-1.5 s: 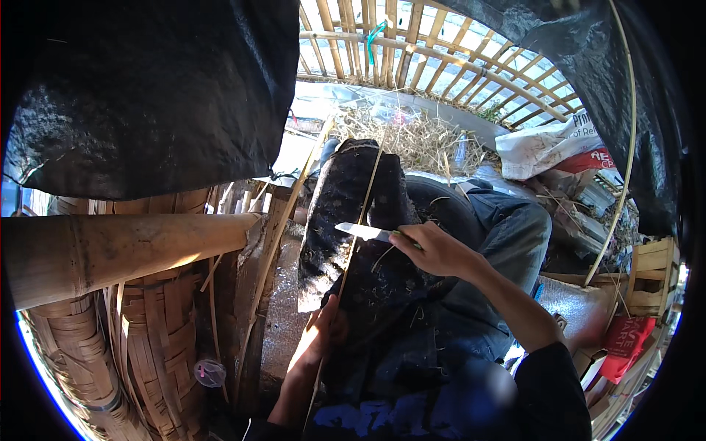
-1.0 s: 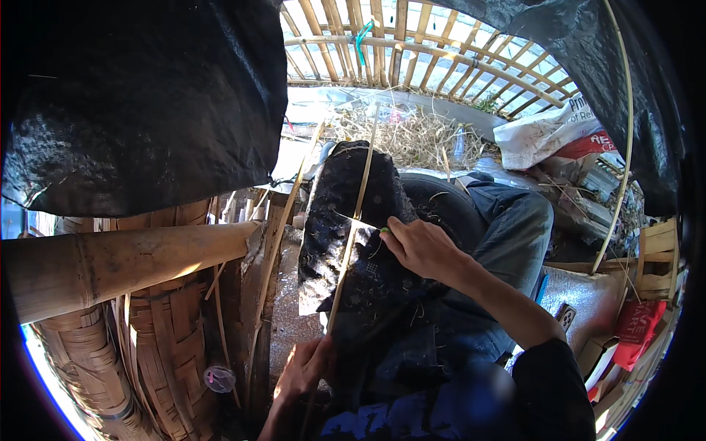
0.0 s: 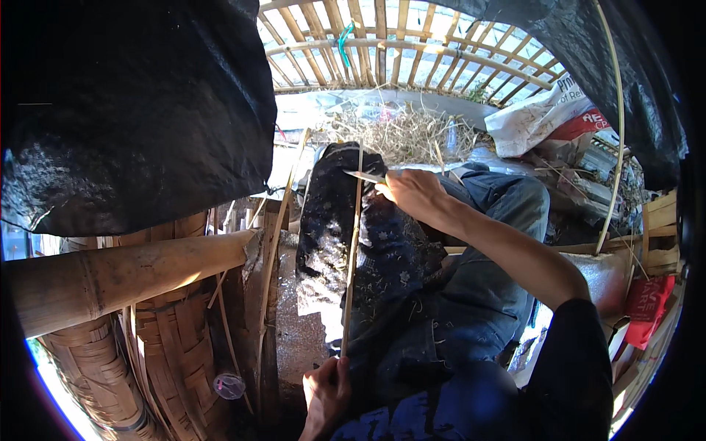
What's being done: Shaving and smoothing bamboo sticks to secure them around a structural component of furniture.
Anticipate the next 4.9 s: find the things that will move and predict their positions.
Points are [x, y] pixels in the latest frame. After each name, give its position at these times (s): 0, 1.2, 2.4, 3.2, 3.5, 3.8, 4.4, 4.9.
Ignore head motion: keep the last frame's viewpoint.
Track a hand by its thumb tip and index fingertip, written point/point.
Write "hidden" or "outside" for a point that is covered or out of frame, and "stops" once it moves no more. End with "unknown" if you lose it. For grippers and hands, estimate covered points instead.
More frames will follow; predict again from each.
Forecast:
green-handled knife: [378, 180] [377, 166] [371, 159] [375, 218] [368, 185] [370, 213] [354, 155] [359, 202]
thin bamboo strip: [351, 277] [341, 272] [351, 276] [351, 267] [347, 265] [352, 266] [345, 248] [346, 260]
left hand: [344, 362]/[341, 378] [332, 298]/[338, 322] [344, 295]/[348, 324] [343, 293]/[348, 323] [340, 283]/[345, 315] [343, 285]/[353, 306] [341, 269]/[344, 297] [340, 269]/[345, 298]
right hand: [387, 186]/[399, 185] [386, 171]/[387, 174] [374, 161]/[392, 174] [384, 219]/[400, 227] [375, 185]/[394, 200] [378, 214]/[394, 224] [357, 158]/[373, 171] [367, 197]/[381, 209]

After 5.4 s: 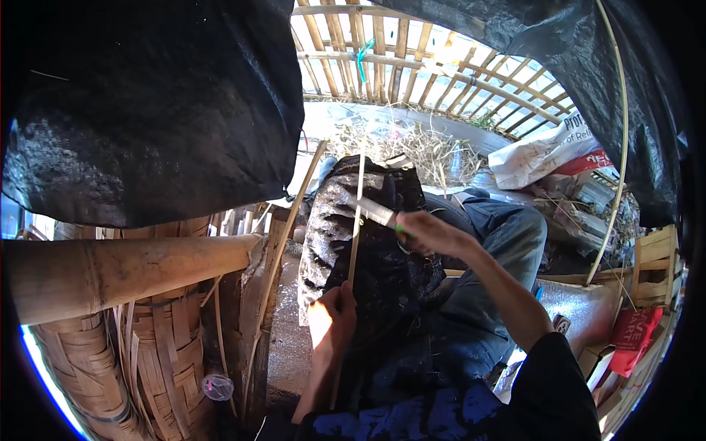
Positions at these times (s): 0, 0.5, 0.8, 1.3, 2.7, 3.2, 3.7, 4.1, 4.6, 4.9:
green-handled knife: [390, 219] [382, 238] [380, 246] [380, 227] [396, 180] [402, 180] [396, 199] [397, 189] [390, 230] [395, 186]
thin bamboo strip: [352, 267] [345, 274] [351, 286] [354, 295] [360, 291] [361, 289] [359, 290] [362, 287] [361, 286] [357, 291]
left hand: [348, 284]/[348, 305] [339, 295]/[345, 316] [347, 301]/[350, 326] [354, 324]/[357, 347] [358, 324]/[352, 337] [359, 320]/[351, 339] [356, 318]/[349, 334] [358, 317]/[352, 334] [359, 316]/[350, 332] [352, 308]/[353, 330]
right hand: [394, 228]/[404, 251] [394, 244]/[409, 247] [391, 253]/[410, 260] [386, 233]/[403, 243] [403, 187]/[412, 196] [403, 182]/[414, 186] [405, 200]/[416, 213] [407, 192]/[414, 204] [404, 231]/[416, 243] [403, 186]/[407, 199]

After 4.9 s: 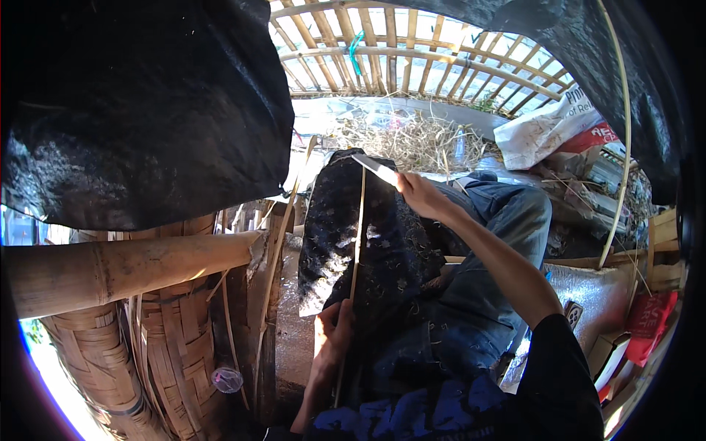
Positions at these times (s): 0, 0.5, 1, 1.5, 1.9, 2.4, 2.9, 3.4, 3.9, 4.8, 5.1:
green-handled knife: [389, 175] [374, 238] [377, 224] [399, 170] [407, 210] [405, 230] [395, 188] [398, 180] [393, 193] [388, 243] [377, 268]
left hand: [349, 299]/[351, 321] [344, 299]/[343, 323] [347, 301]/[351, 323] [361, 309]/[352, 322] [364, 307]/[357, 322] [358, 305]/[351, 318] [356, 311]/[364, 322] [349, 305]/[352, 319] [342, 304]/[349, 314] [345, 307]/[351, 317] [353, 299]/[357, 307]
right hand: [396, 175]/[403, 188] [386, 236]/[400, 246] [391, 225]/[402, 234] [406, 167]/[421, 179] [411, 207]/[429, 217] [416, 226]/[435, 249] [402, 191]/[416, 206] [402, 180]/[415, 195] [399, 194]/[408, 215] [392, 244]/[405, 260] [384, 268]/[403, 285]

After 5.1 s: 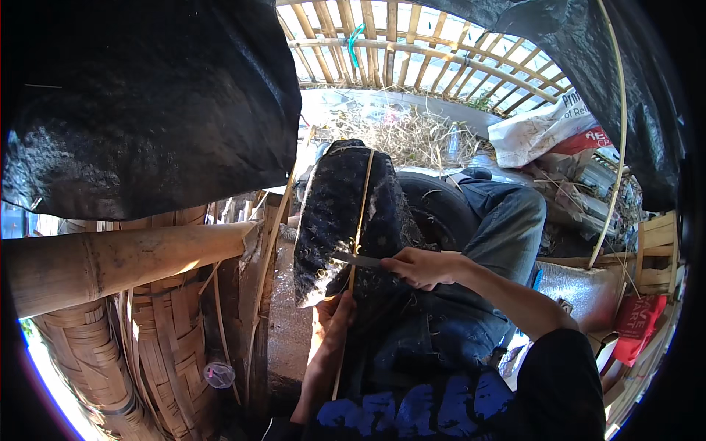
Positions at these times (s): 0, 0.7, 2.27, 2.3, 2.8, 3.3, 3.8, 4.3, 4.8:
green-handled knife: [375, 263] [396, 181] [371, 248] [369, 242] [363, 241] [381, 165] [362, 171] [362, 186] [374, 245]
thin bamboo strip: [352, 273] [345, 283] [343, 273] [341, 268] [342, 268] [346, 284] [333, 284] [339, 280] [338, 276]
left hand: [350, 294]/[354, 302] [341, 296]/[346, 307] [341, 305]/[339, 319] [337, 305]/[335, 318] [343, 296]/[338, 305] [345, 311]/[340, 327] [327, 300]/[332, 320] [335, 302]/[341, 325] [334, 301]/[340, 322]
right hand: [383, 264]/[401, 280] [399, 178]/[406, 197] [382, 256]/[402, 251] [380, 254]/[400, 248] [374, 249]/[395, 248] [390, 172]/[395, 174] [369, 171]/[378, 182] [369, 187]/[389, 201] [380, 234]/[396, 243]

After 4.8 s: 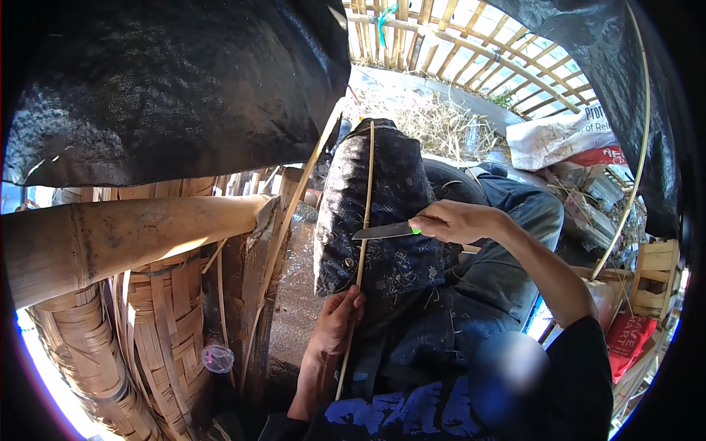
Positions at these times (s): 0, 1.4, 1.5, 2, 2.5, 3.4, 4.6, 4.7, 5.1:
green-handled knife: [403, 229] [392, 176] [392, 180] [411, 220] [398, 216] [413, 211] [410, 188] [406, 188] [416, 147]
thin bamboo strip: [362, 259] [367, 263] [368, 263] [378, 261] [371, 265] [378, 262] [377, 270] [376, 270] [375, 279]
left hand: [355, 286]/[360, 309] [364, 281]/[370, 307] [364, 283]/[370, 307] [374, 288]/[374, 309] [366, 292]/[368, 315] [370, 271]/[376, 293] [371, 297]/[373, 320] [370, 298]/[372, 321] [365, 318]/[367, 342]
right hand: [412, 218]/[423, 230] [413, 183]/[423, 197] [412, 190]/[419, 193] [425, 230]/[437, 221] [426, 224]/[416, 206] [419, 218]/[436, 223] [421, 195]/[434, 203] [417, 195]/[430, 204] [416, 156]/[424, 160]

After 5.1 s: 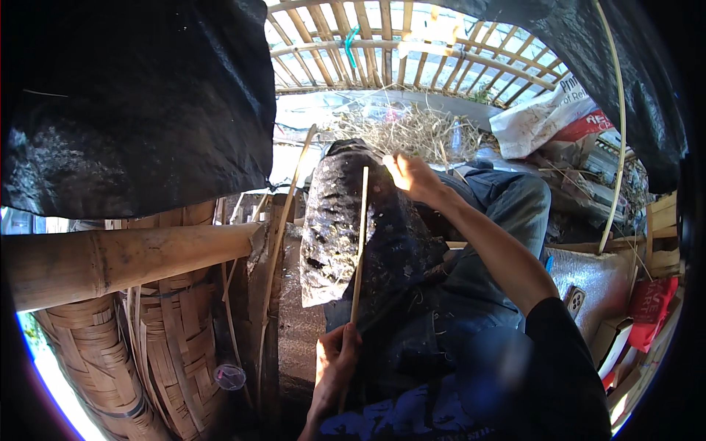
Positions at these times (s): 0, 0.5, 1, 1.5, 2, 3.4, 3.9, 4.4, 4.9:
green-handled knife: [385, 159] [384, 173] [384, 214] [375, 162] [379, 216] [385, 213] [385, 174] [327, 197] [359, 134]
thin bamboo strip: [357, 287] [356, 288] [357, 284] [349, 274] [351, 264] [359, 264] [259, 290] [236, 282] [242, 270]
dark patterned cloth: [363, 227] [363, 227] [363, 227] [363, 227] [363, 227] [363, 227] [363, 227] [359, 224] [342, 207]
left hand: [352, 324]/[358, 347] [354, 315]/[358, 333] [353, 313]/[359, 331] [349, 281]/[349, 296] [349, 277]/[354, 293] [359, 272]/[364, 292] [262, 306]/[282, 325] [240, 309]/[263, 334] [243, 298]/[266, 326]
right hand: [386, 167]/[396, 169] [388, 173]/[399, 182] [392, 215]/[403, 224] [379, 165]/[387, 169] [387, 208]/[397, 222] [397, 221]/[406, 219] [388, 187]/[396, 185] [342, 214]/[356, 209] [343, 167]/[346, 152]

